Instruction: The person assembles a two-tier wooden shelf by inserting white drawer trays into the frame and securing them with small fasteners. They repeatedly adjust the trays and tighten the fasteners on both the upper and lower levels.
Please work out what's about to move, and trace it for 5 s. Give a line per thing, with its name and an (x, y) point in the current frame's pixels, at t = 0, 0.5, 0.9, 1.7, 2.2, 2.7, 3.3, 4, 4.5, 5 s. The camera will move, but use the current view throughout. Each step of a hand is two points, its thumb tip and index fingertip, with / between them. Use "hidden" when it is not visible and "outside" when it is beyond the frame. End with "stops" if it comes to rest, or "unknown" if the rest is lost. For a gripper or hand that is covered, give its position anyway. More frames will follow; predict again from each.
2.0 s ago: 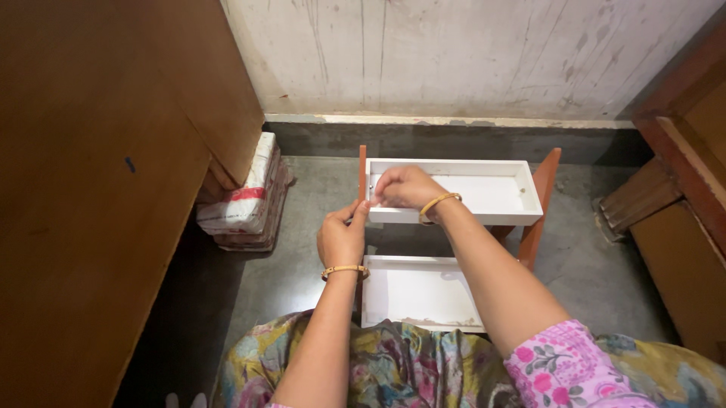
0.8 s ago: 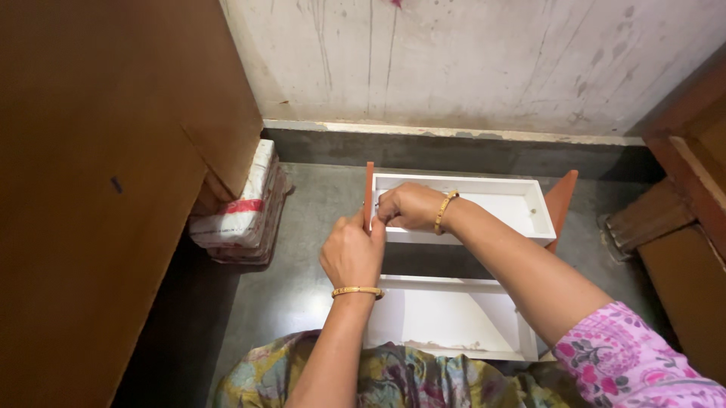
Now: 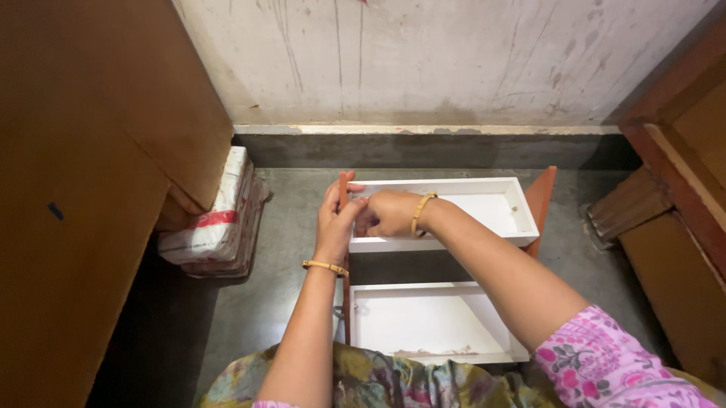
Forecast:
two-tier wooden shelf with white trays: (440, 243) (463, 251) (486, 259) (488, 262) (489, 262) (492, 263) (480, 256) stops
left hand: (361, 198)/(359, 184) (377, 222)/(365, 227) (401, 239)/(385, 245) (407, 241)/(388, 246) (410, 246)/(388, 244) (338, 239)/(390, 237) (391, 275)/(356, 251) (380, 276)/(349, 249) stops
right hand: (372, 235)/(364, 235) (381, 230)/(390, 227) (385, 261)/(387, 253) (397, 266)/(397, 260) (395, 263)/(394, 256) (393, 265)/(387, 264) (389, 262)/(382, 255) (384, 264)/(385, 253) (382, 262)/(379, 253) (381, 263)/(378, 257)

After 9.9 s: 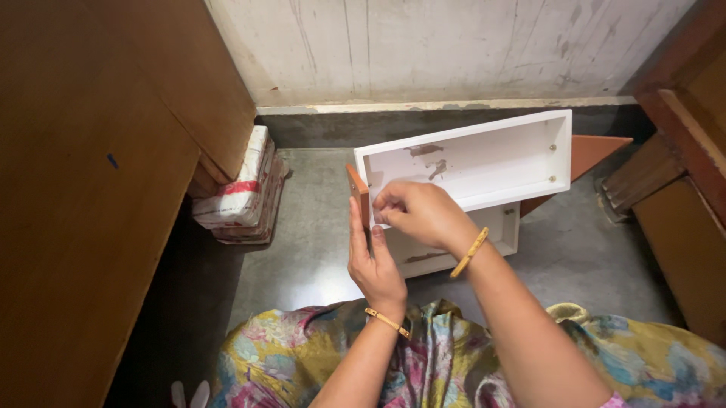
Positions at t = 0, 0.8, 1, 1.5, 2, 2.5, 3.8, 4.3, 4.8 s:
two-tier wooden shelf with white trays: (467, 207) (469, 205) (469, 205) (467, 206) (469, 207) (462, 193) (437, 161) (443, 158) (437, 163)
left hand: (377, 225)/(354, 199) (377, 223)/(354, 198) (378, 222)/(355, 197) (376, 224)/(354, 198) (378, 224)/(354, 198) (383, 228)/(354, 203) (375, 247)/(349, 245) (383, 242)/(347, 232) (374, 227)/(365, 210)
right hand: (382, 214)/(381, 211) (383, 211)/(384, 211) (382, 210)/(383, 208) (382, 211)/(382, 213) (383, 210)/(382, 212) (375, 190)/(379, 195) (443, 281)/(428, 237) (460, 241)/(463, 223) (507, 230)/(511, 223)

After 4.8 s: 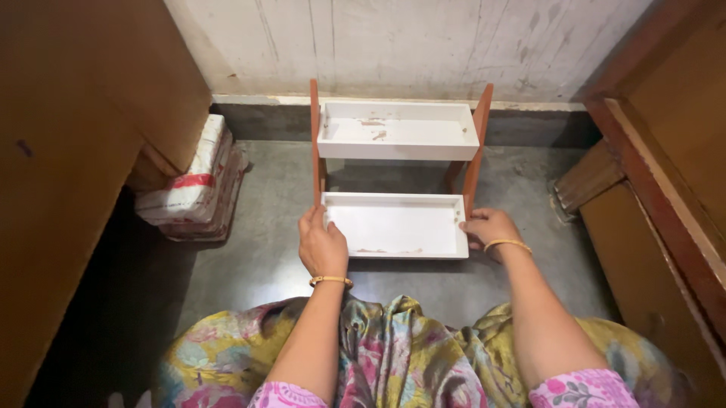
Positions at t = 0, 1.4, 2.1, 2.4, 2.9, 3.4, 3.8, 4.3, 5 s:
left hand: (332, 223)/(323, 205) (451, 219)/(448, 216) (452, 271)/(446, 249) (457, 253)/(455, 241) (446, 237)/(448, 232) (448, 217)/(446, 214) (447, 216)/(448, 215) (452, 210)/(443, 217) (448, 213)/(443, 222)
right hand: (464, 225)/(468, 218) (459, 214)/(463, 221) (454, 206)/(467, 221) (457, 219)/(462, 217) (455, 230)/(466, 219) stops

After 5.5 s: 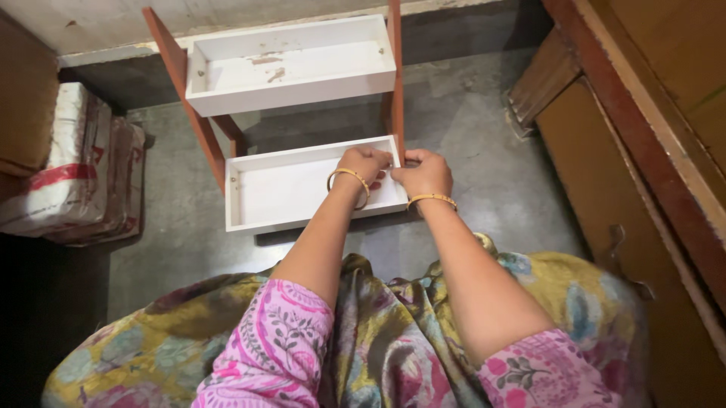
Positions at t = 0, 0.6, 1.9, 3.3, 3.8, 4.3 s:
left hand: (390, 158)/(389, 162) (388, 168)/(388, 169) (387, 167)/(386, 163) (392, 171)/(391, 167) stops
right hand: (394, 172)/(404, 156) (411, 169)/(408, 160) (399, 182)/(405, 173) (401, 183)/(405, 171) stops

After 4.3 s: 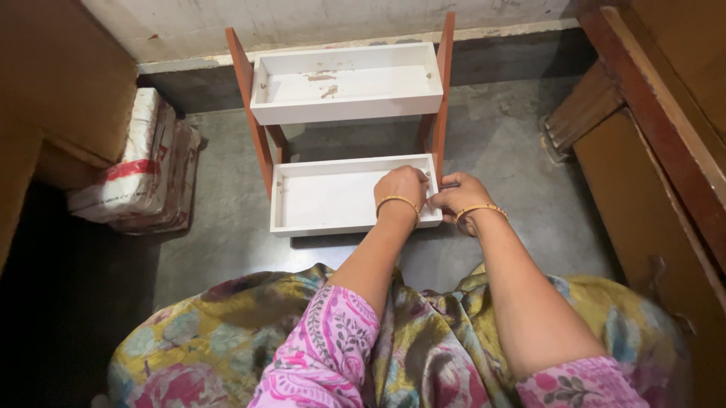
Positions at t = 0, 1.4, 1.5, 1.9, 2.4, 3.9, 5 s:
left hand: (423, 185)/(424, 181) (423, 177)/(421, 171) (423, 179)/(423, 172) (424, 176)/(425, 174) (424, 173)/(424, 176) (423, 181)/(411, 181) (277, 199)/(264, 196)
right hand: (431, 202)/(438, 183) (428, 192)/(438, 182) (429, 191)/(440, 179) (428, 192)/(429, 179) (431, 192)/(433, 177) (429, 198)/(437, 187) (308, 183)/(306, 179)

